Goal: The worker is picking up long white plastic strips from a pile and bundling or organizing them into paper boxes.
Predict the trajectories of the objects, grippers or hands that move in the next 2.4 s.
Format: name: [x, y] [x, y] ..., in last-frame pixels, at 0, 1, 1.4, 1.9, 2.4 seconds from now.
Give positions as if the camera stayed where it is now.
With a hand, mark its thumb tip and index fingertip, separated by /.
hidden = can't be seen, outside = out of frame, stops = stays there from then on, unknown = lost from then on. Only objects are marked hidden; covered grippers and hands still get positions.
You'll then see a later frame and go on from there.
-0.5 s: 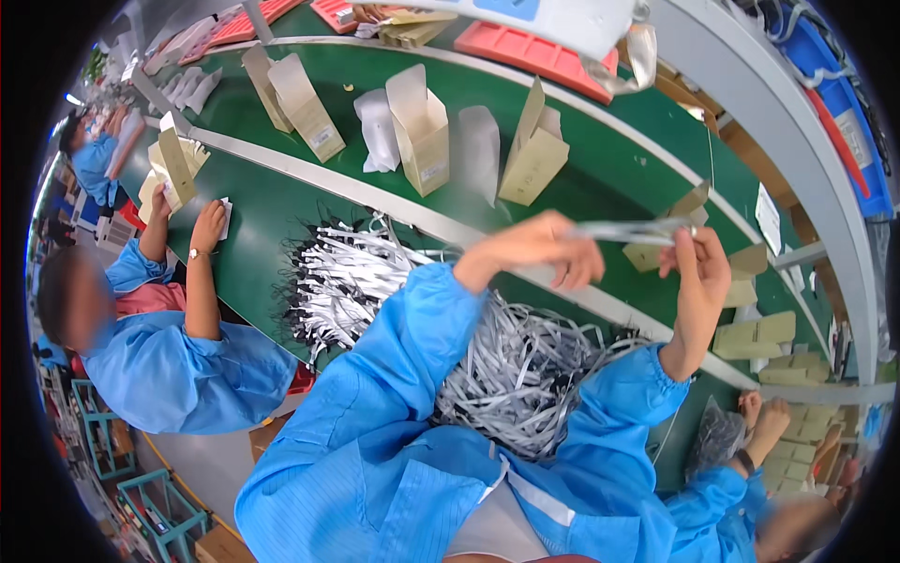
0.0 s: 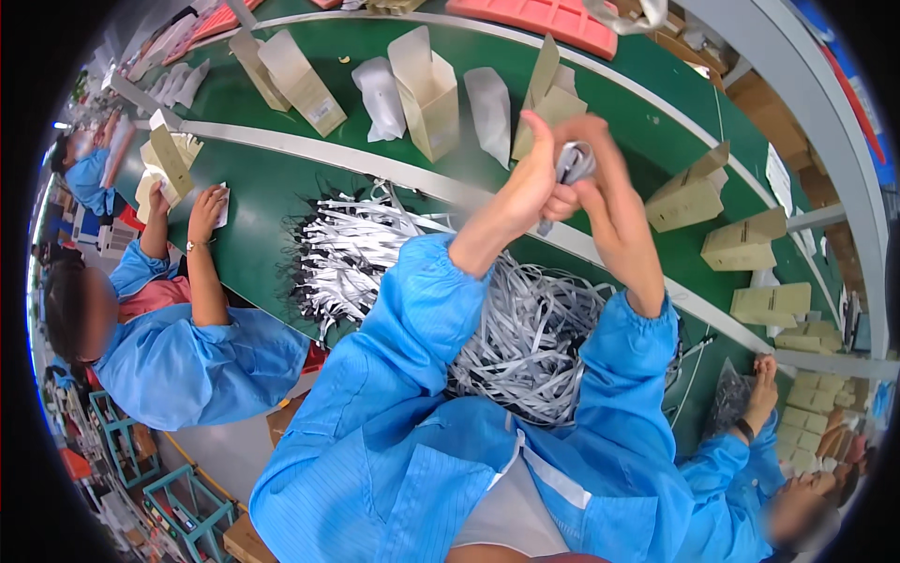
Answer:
folded white lanyard strap: [572, 165] [629, 67] hidden hidden hidden
left hand: [514, 102]/[594, 124] [554, 171]/[530, 178] [552, 198]/[534, 195] [562, 204]/[564, 204] [554, 190]/[558, 195]
right hand: [580, 172]/[593, 134] [664, 59]/[656, 49] [615, 97]/[606, 95] [554, 197]/[556, 209] [553, 183]/[551, 190]

